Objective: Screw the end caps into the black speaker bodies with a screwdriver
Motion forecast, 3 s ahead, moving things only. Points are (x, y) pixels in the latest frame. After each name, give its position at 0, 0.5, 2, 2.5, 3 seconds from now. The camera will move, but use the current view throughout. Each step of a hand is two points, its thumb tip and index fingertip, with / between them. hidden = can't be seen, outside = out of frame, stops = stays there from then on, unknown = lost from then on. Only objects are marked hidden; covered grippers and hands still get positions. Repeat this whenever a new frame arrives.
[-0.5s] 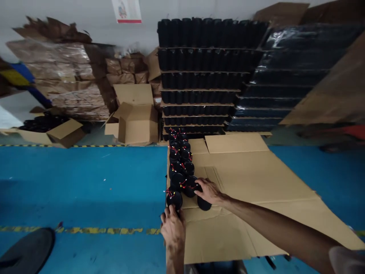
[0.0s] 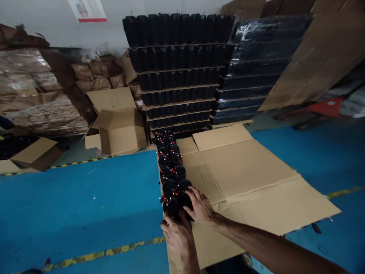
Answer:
black speaker body: (178, 222) (182, 224) (181, 230) (174, 230) (174, 232)
left hand: (176, 211)/(166, 213) (182, 214)/(168, 218) (176, 220)/(162, 220) (152, 223)/(159, 219) (157, 219)/(168, 213)
right hand: (185, 207)/(184, 191) (189, 213)/(186, 199) (185, 213)/(187, 196) (192, 185)/(191, 182) (187, 183)/(184, 184)

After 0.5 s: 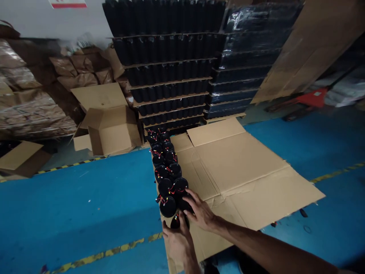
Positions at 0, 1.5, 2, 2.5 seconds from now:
black speaker body: (179, 223) (178, 229) (171, 229) (172, 231)
left hand: (179, 214)/(165, 218) (174, 220)/(159, 220) (148, 225)/(156, 219) (154, 219)/(165, 212)
right hand: (186, 212)/(182, 198) (182, 212)/(183, 195) (188, 183)/(187, 179) (183, 182)/(180, 182)

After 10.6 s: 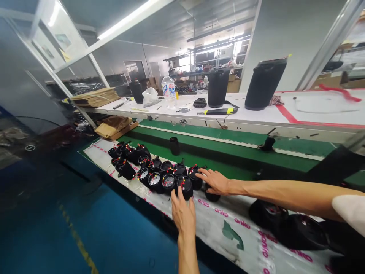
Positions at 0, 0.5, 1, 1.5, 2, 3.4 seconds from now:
black speaker body: (184, 187) (192, 200) hidden hidden hidden hidden
pair of black speaker bodies: (204, 183) (203, 183) outside hidden hidden hidden
left hand: (185, 198)/(179, 188) (201, 211)/(192, 205) unknown
right hand: (209, 190)/(195, 175) (195, 177)/(197, 176) unknown

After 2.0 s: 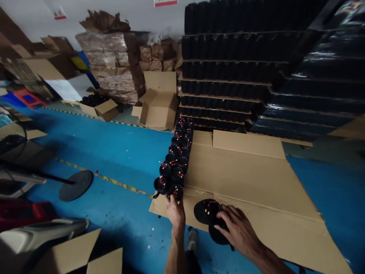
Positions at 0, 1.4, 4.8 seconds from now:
black speaker body: (161, 185) (154, 213) hidden
black speaker body: (176, 193) (170, 221) hidden
left hand: (179, 197)/(175, 194) (154, 212)/(148, 208) unknown
right hand: (219, 221)/(219, 220) (170, 225)/(167, 220) (194, 210)/(198, 200)

